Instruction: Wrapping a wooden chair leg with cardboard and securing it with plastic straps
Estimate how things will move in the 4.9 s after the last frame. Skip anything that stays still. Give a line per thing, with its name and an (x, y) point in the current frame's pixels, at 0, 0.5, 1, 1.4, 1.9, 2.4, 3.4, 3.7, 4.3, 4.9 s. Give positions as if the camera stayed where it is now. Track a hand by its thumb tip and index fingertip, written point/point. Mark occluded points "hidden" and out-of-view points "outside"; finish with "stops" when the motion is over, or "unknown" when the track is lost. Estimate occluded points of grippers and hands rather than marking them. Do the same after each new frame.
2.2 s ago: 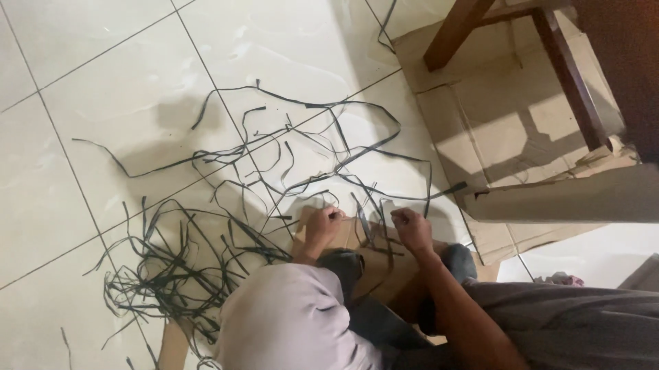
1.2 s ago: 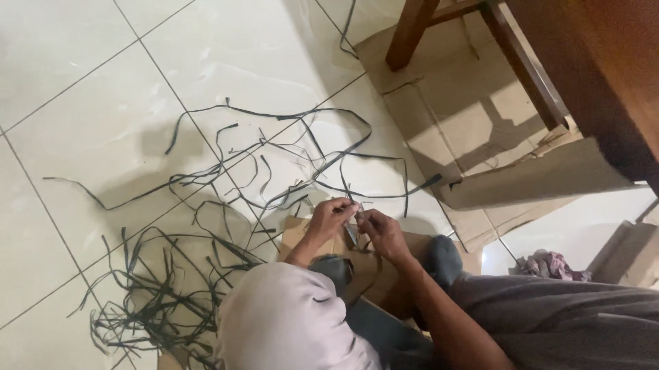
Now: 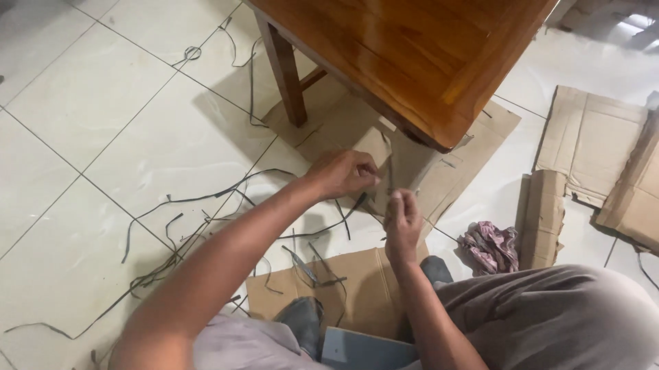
short black plastic strap: (389, 180) (416, 188) (422, 175) (389, 138) (387, 141) (390, 157) (405, 175) (405, 170) stops
left hand: (374, 184)/(371, 174) (417, 182)/(389, 145) (417, 162)/(410, 146) (423, 172)/(415, 152) (417, 174)/(407, 144) (385, 143)/(383, 143) (397, 164)/(397, 169) (402, 167)/(400, 167) (409, 171)/(409, 175) (415, 176)/(413, 177)
right hand: (398, 195)/(393, 195) (417, 167)/(438, 150) (405, 161)/(420, 155) (394, 162)/(411, 148) (392, 166)/(415, 144) (394, 170)/(414, 143) (420, 177)/(432, 151) (431, 174)/(433, 161) (416, 174)/(413, 175) (408, 183)/(406, 187)

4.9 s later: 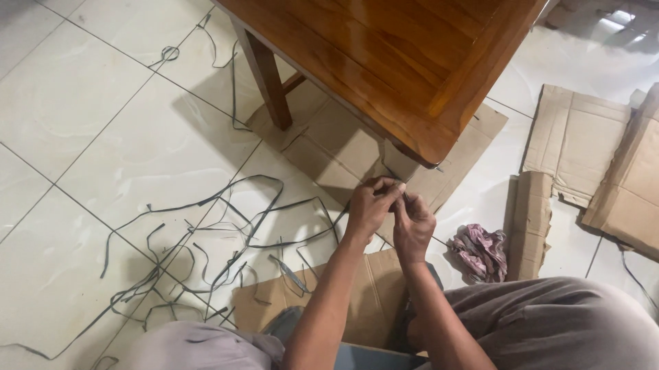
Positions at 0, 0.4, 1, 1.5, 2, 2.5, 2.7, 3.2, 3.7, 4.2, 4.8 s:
left hand: (403, 187)/(400, 187) (402, 188)/(400, 189) (398, 194)/(396, 185) (392, 190)/(393, 193) (397, 193)/(394, 195) (397, 190)/(395, 190) (394, 190)/(394, 191) (395, 188)/(391, 190) (388, 178)/(393, 184) (398, 183)/(396, 184) (400, 194)/(399, 185)
right hand: (396, 195)/(393, 200) (410, 197)/(408, 196) (406, 194)/(401, 198) (407, 201)/(399, 207) (405, 204)/(400, 209) (399, 190)/(400, 193) (400, 192)/(402, 189) (401, 194)/(400, 190) (402, 189)/(403, 188) stops

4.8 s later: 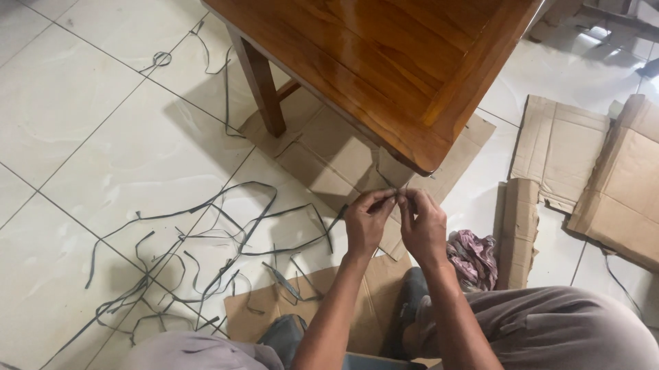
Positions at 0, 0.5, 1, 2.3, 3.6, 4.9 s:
right hand: (399, 197)/(400, 195) (409, 200)/(407, 199) (413, 185)/(416, 189) (407, 187)/(412, 201) (408, 186)/(411, 180) (400, 195)/(401, 187)

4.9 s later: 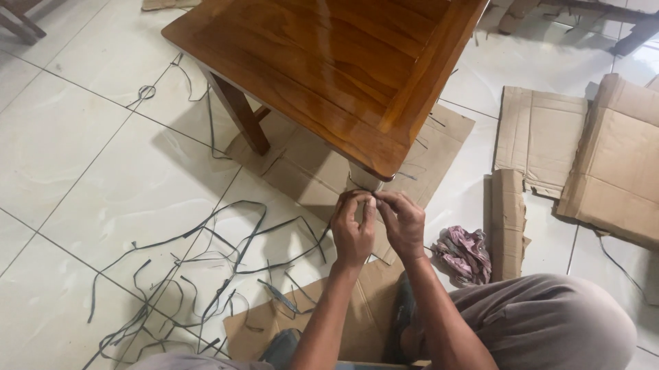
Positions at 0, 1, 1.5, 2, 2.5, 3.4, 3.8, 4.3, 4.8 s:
short black plastic strap: (371, 190) (381, 194) (386, 192) (380, 186) (375, 189) (371, 191) stops
left hand: (372, 199)/(374, 200) (369, 190)/(382, 186) (375, 187)/(380, 186) (369, 185)/(381, 184) (372, 192)/(368, 191) (371, 197)/(372, 197) stops
right hand: (376, 202)/(375, 195) (378, 201)/(378, 196) (384, 196)/(391, 196) (382, 196)/(384, 189) (381, 199)/(380, 191) (381, 199)/(378, 193) (379, 199)/(381, 192) (381, 199)/(390, 190) (383, 201)/(394, 196)

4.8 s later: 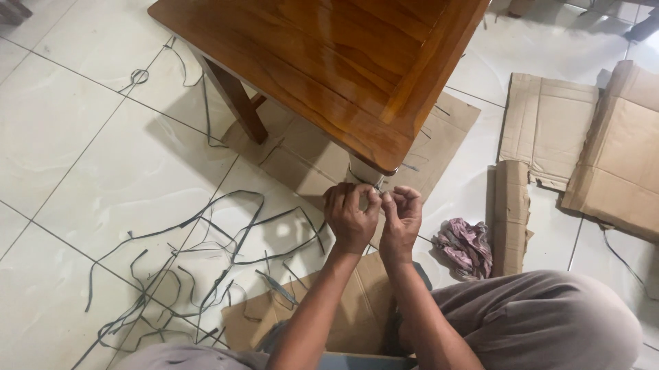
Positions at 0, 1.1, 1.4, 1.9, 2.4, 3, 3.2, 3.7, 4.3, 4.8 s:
left hand: (371, 187)/(371, 190) (380, 190)/(381, 190) (378, 191)/(378, 197) (376, 191)/(371, 197) (378, 191)/(375, 195) (379, 193)/(379, 193) (379, 194)/(378, 192) (377, 190)/(377, 191) (313, 200)/(313, 203) (327, 261)/(323, 249)
right hand: (387, 194)/(399, 189) (379, 202)/(395, 187) (384, 198)/(389, 189) (381, 188)/(379, 185) (384, 188)/(380, 186) (377, 198)/(374, 200) (374, 198)/(372, 202) (372, 202)/(369, 208) (357, 226)/(356, 230) (342, 263)/(342, 260)

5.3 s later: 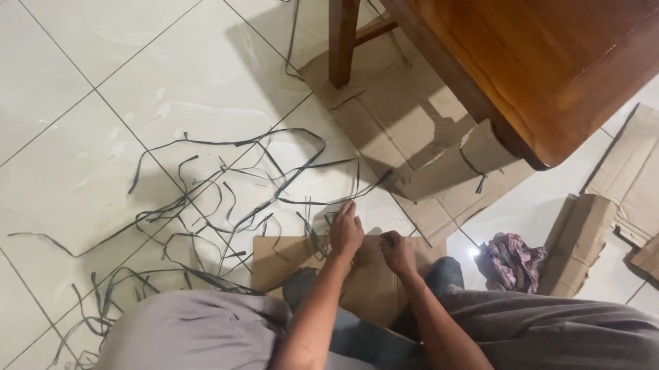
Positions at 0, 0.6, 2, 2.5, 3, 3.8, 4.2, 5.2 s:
thin black plastic strap: (335, 235) (337, 245) (409, 206) (484, 201) (458, 185) (442, 172) (440, 171) (442, 188)
long black plastic strap: (340, 200) (296, 187) (359, 208) stops
left hand: (356, 218)/(355, 204) (278, 206)/(266, 199) (407, 203)/(410, 199) (460, 184)/(442, 151) (445, 185)/(438, 156) (457, 162)/(458, 152) (439, 148)/(448, 141) (432, 190)/(425, 190)
right hand: (381, 243)/(381, 238) (348, 266)/(354, 259) (407, 219)/(414, 205) (488, 211)/(492, 207) (443, 177)/(465, 168) (451, 178)/(466, 167) (450, 176)/(467, 165) (456, 197)/(454, 197)

